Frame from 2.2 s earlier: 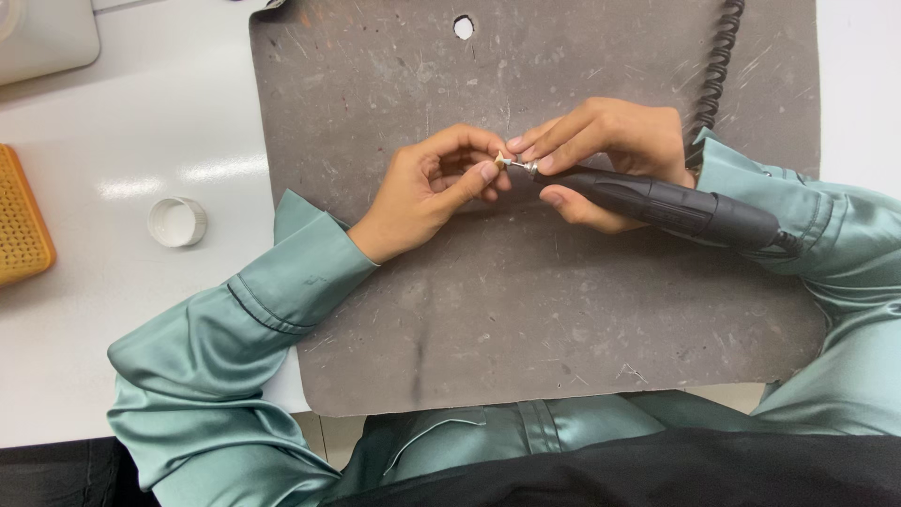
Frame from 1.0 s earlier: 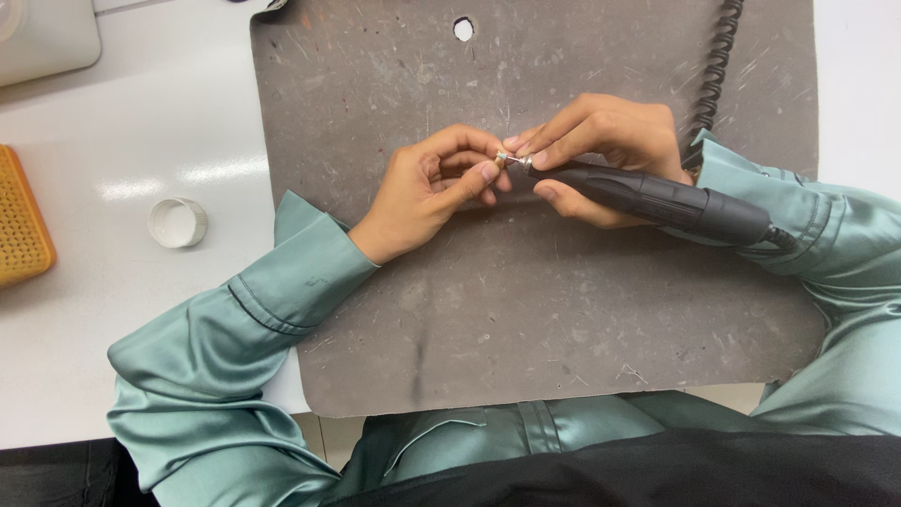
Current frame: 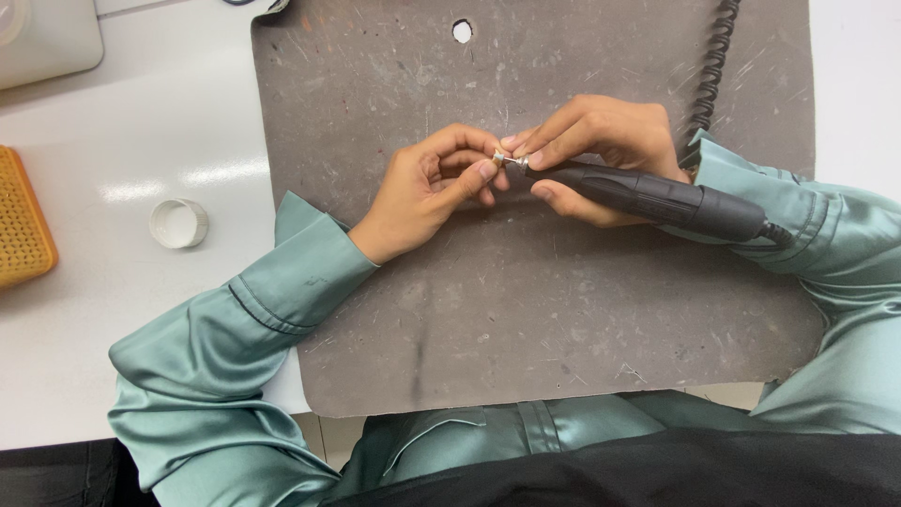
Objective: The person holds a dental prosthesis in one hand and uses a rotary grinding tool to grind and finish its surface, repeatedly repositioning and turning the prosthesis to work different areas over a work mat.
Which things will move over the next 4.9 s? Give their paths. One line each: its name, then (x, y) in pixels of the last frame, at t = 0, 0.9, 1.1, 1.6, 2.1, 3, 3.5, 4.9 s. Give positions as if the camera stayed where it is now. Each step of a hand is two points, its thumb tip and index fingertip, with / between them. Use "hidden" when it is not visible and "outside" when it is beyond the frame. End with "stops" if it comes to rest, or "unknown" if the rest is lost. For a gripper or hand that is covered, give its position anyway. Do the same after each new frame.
black corded rotary grinding tool: (648, 194) (641, 191) (638, 190) (640, 190) (639, 190) (649, 159) (647, 166) (650, 155)
right hand: (537, 189)/(539, 162) (537, 184)/(535, 155) (536, 186)/(534, 157) (534, 189)/(531, 157) (536, 191)/(534, 159) (548, 166)/(547, 137) (542, 172)/(544, 145) (546, 165)/(545, 135)

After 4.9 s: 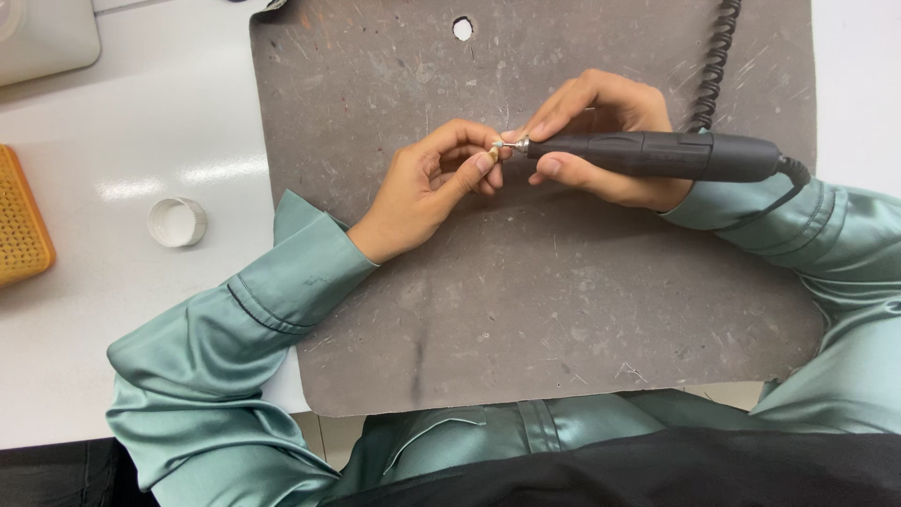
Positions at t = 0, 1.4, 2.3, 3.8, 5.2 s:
small ivory dental prosthesis: (494, 152) (494, 152) (495, 152) (503, 175) (500, 174)
black corded rotary grinding tool: (652, 154) (648, 165) (646, 164) (652, 182) (648, 171)
right hand: (547, 163)/(546, 134) (542, 173)/(542, 144) (540, 174)/(538, 143) (547, 181)/(544, 158) (542, 178)/(538, 149)

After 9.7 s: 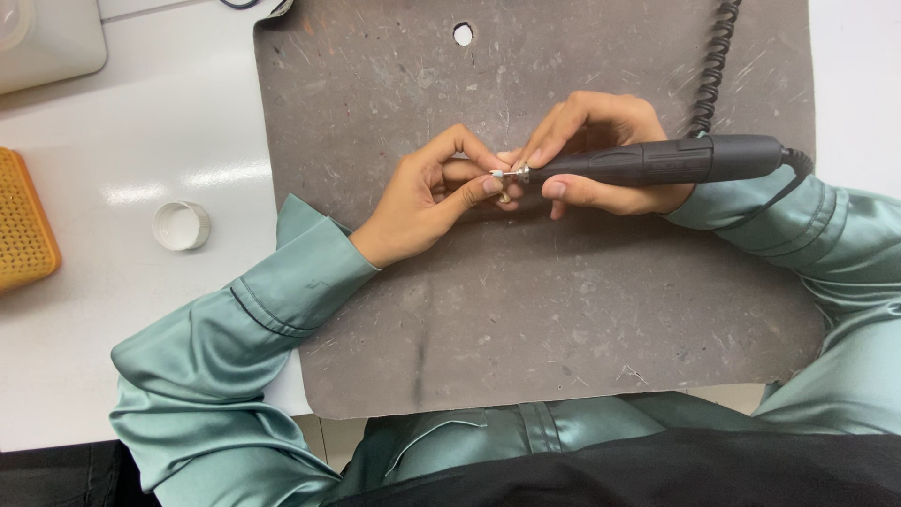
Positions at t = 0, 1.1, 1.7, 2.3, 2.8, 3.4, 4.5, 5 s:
small ivory dental prosthesis: (503, 184) (494, 164) (488, 156) (480, 151) (478, 148) (495, 161) (498, 166) (498, 169)
black corded rotary grinding tool: (653, 162) (653, 145) (660, 164) (656, 180) (655, 183) (659, 177) stops
left hand: (491, 182)/(492, 173) (486, 173)/(500, 161) (479, 156)/(506, 158) (463, 135)/(480, 144) (482, 163)/(490, 157) (495, 178)/(511, 174) (496, 182)/(503, 178) (498, 184)/(502, 184)
right hand: (552, 188)/(544, 161) (555, 169)/(547, 142) (558, 162)/(557, 131) (558, 175)/(555, 139) (557, 186)/(551, 148) (558, 173)/(556, 145) (554, 180)/(550, 151) (554, 184)/(550, 155)

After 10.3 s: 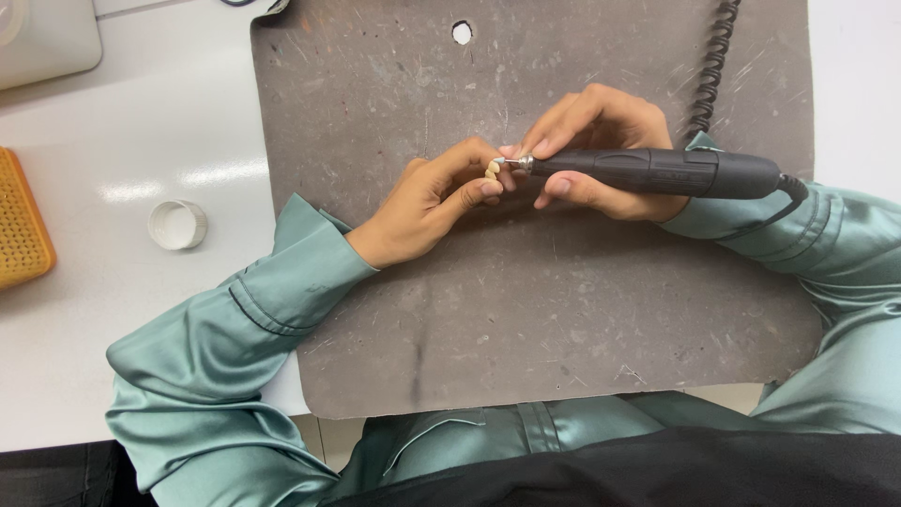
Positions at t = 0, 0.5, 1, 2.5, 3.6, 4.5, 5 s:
small ivory dental prosthesis: (493, 169) (493, 172) (496, 176) (487, 153) (490, 153) stops
left hand: (496, 186)/(502, 180) (495, 185)/(501, 179) (499, 192)/(501, 186) (490, 169)/(507, 178) (490, 171)/(487, 162) (482, 161)/(500, 153) (487, 170)/(496, 155)
right hand: (557, 179)/(550, 148) (558, 183)/(552, 152) (554, 185)/(547, 154) (558, 168)/(553, 134) stops

